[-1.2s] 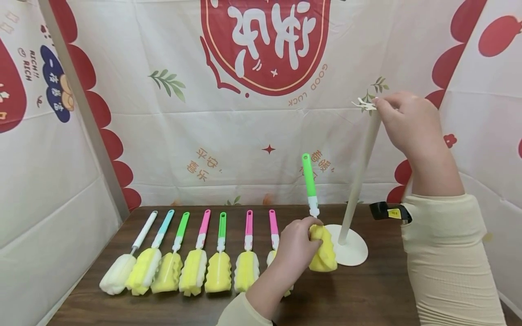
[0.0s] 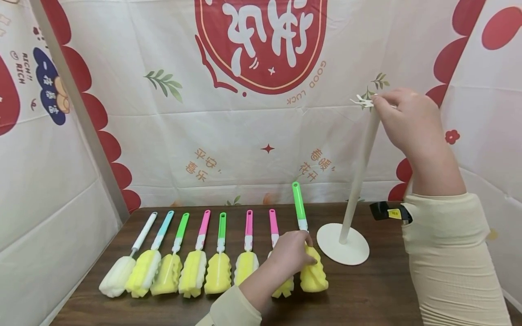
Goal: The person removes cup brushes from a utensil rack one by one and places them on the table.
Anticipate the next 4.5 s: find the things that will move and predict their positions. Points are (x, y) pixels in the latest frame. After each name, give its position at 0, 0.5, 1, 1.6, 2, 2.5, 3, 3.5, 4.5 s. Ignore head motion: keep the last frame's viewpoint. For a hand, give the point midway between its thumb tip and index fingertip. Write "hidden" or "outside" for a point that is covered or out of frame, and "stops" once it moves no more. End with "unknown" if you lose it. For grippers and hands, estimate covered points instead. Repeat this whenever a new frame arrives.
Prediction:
green-handled cup brush with yellow sponge: (311, 254) (310, 260) (310, 263) stops

